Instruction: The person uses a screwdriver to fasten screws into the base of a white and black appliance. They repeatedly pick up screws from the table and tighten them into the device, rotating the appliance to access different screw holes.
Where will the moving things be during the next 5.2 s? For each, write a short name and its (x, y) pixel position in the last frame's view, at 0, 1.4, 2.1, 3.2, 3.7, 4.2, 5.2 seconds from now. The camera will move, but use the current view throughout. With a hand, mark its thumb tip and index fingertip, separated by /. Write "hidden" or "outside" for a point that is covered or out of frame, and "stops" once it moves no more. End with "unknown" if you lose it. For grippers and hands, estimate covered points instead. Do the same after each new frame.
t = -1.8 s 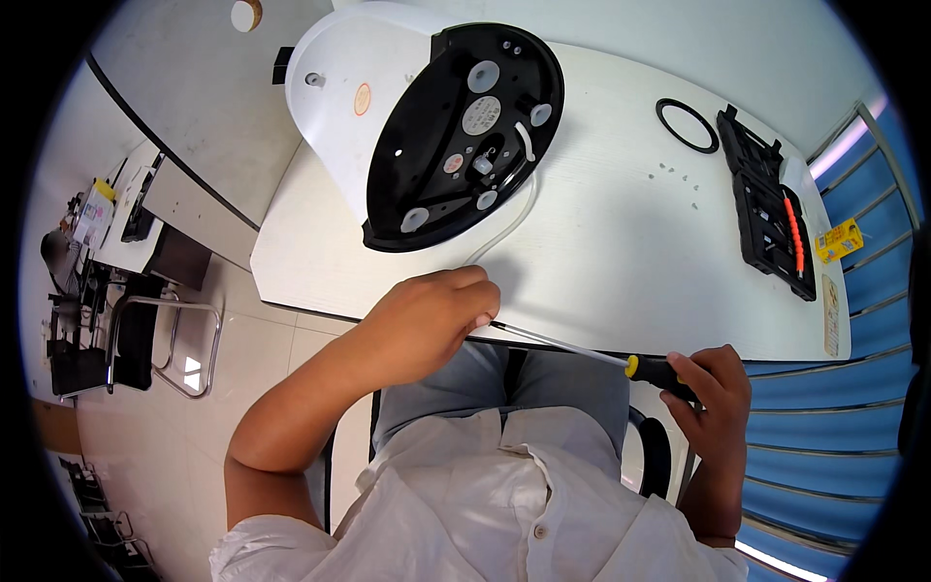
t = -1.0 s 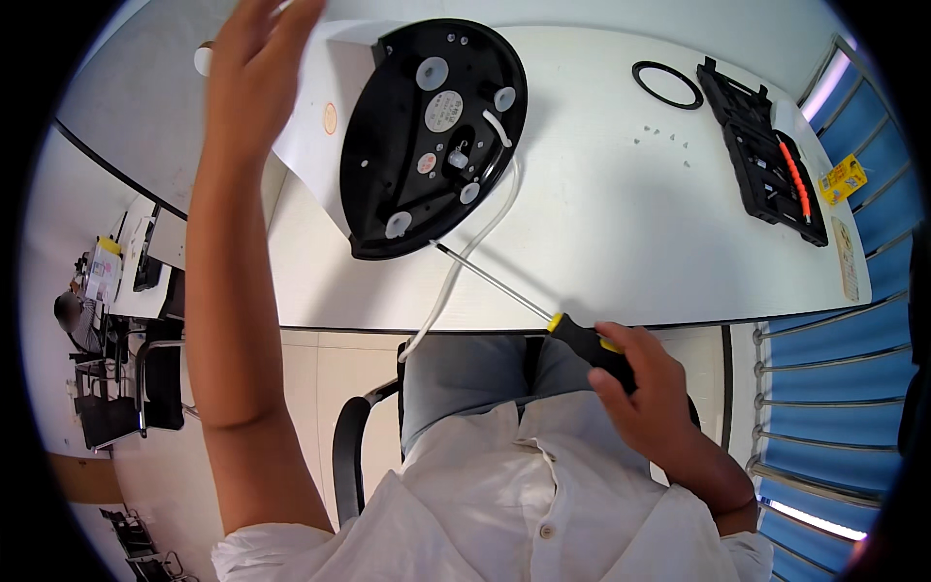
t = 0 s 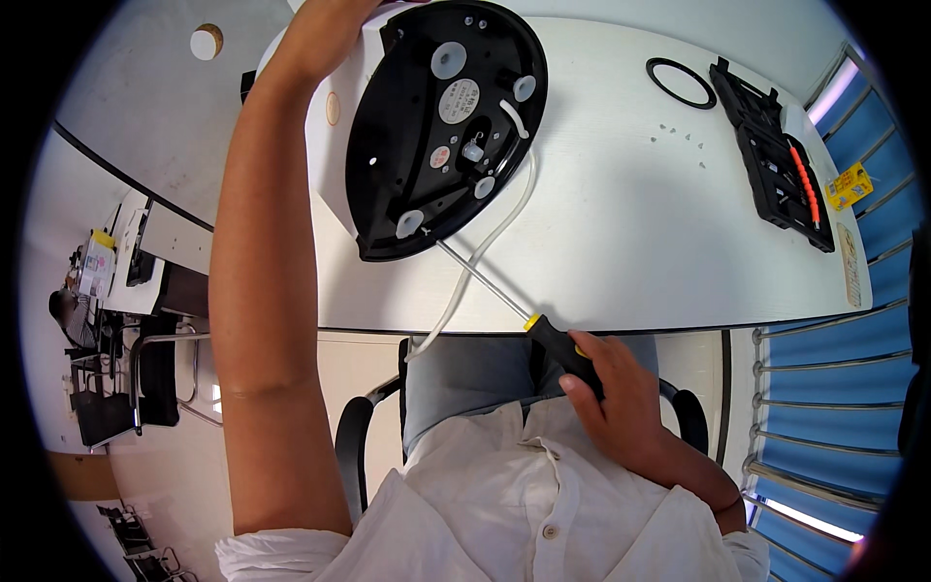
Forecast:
left hand: outside outside outside outside/(402, 1) outside/(400, 3) stops
right hand: (565, 381)/(578, 334) (576, 398)/(603, 359) (579, 380)/(608, 337) (567, 380)/(576, 351) (548, 408)/(566, 365) (585, 374)/(581, 351) (566, 387)/(567, 356)

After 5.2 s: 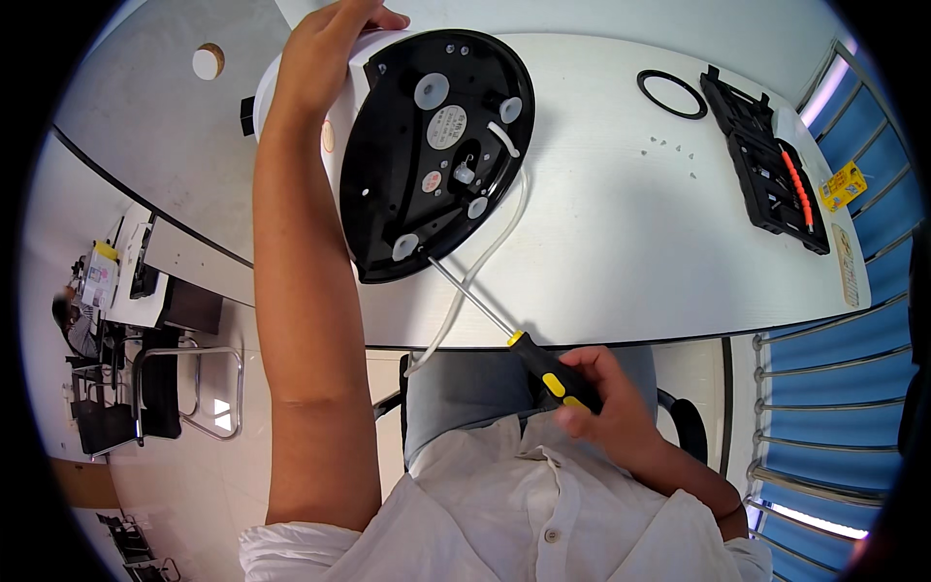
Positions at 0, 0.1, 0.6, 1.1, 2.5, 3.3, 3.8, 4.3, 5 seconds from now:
white and black appliance: (400, 144) (399, 143) (401, 146) (401, 146) (400, 153) (401, 153) (407, 149) (384, 160) (383, 161)
black and yellow screwdriver: (512, 335) (512, 334) (507, 340) (512, 334) (490, 354) (490, 353) (485, 358) (525, 372) (564, 348)
left hand: outside/(388, 30) outside/(388, 30) (363, 0)/(388, 29) outside/(393, 27) (358, 38)/(394, 36) (309, 66)/(358, 49) (315, 62)/(363, 46) (263, 105)/(310, 75) (252, 114)/(303, 82)
right hand: (561, 398)/(562, 368) (557, 401)/(568, 357) (568, 381)/(551, 373) (551, 395)/(551, 349) (532, 407)/(492, 399) (522, 392)/(495, 397) (514, 390)/(490, 401) (546, 415)/(531, 408) (578, 407)/(561, 390)

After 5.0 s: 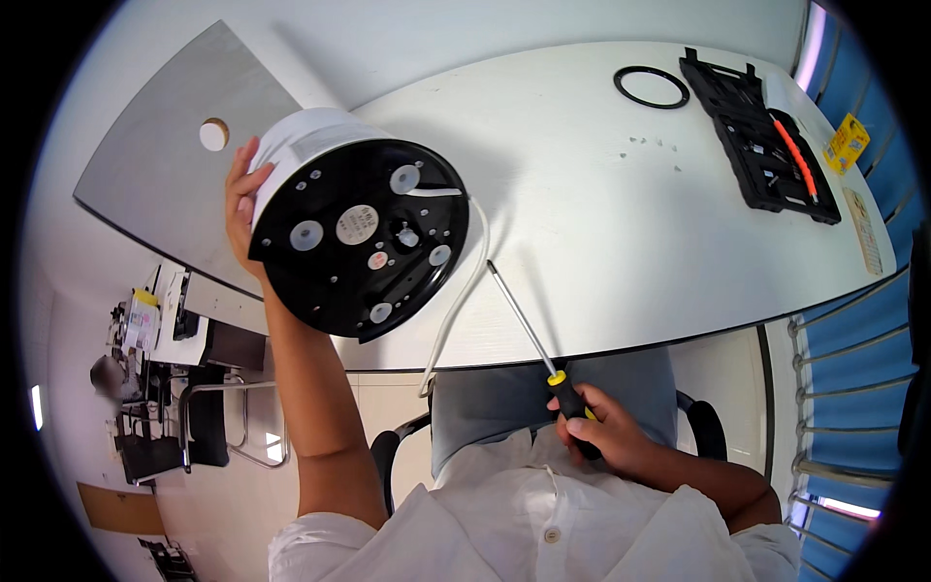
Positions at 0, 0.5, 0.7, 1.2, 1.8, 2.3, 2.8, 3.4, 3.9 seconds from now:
white and black appliance: (352, 220) (351, 220) (352, 215) (346, 229) (338, 216) (340, 216) (338, 223) (350, 195) (364, 108)
black and yellow screwdriver: (550, 367) (438, 462) (260, 509) (274, 534) (375, 266) (337, 76) (360, 58) (493, 88) (535, 62)
left hand: (239, 201)/(273, 166) (237, 202)/(268, 169) (233, 202)/(267, 166) (235, 225)/(269, 180) (249, 209)/(244, 189) (300, 254)/(305, 238) (303, 255)/(323, 233) (288, 263)/(312, 230) (253, 167)/(287, 125)
right hand: (564, 424)/(550, 407) (516, 496)/(490, 458) (360, 564)/(351, 547) (340, 555)/(335, 539) (467, 297)/(435, 250) (357, 156)/(361, 133) (363, 142)/(362, 135) (490, 140)/(475, 132) (530, 107)/(512, 98)

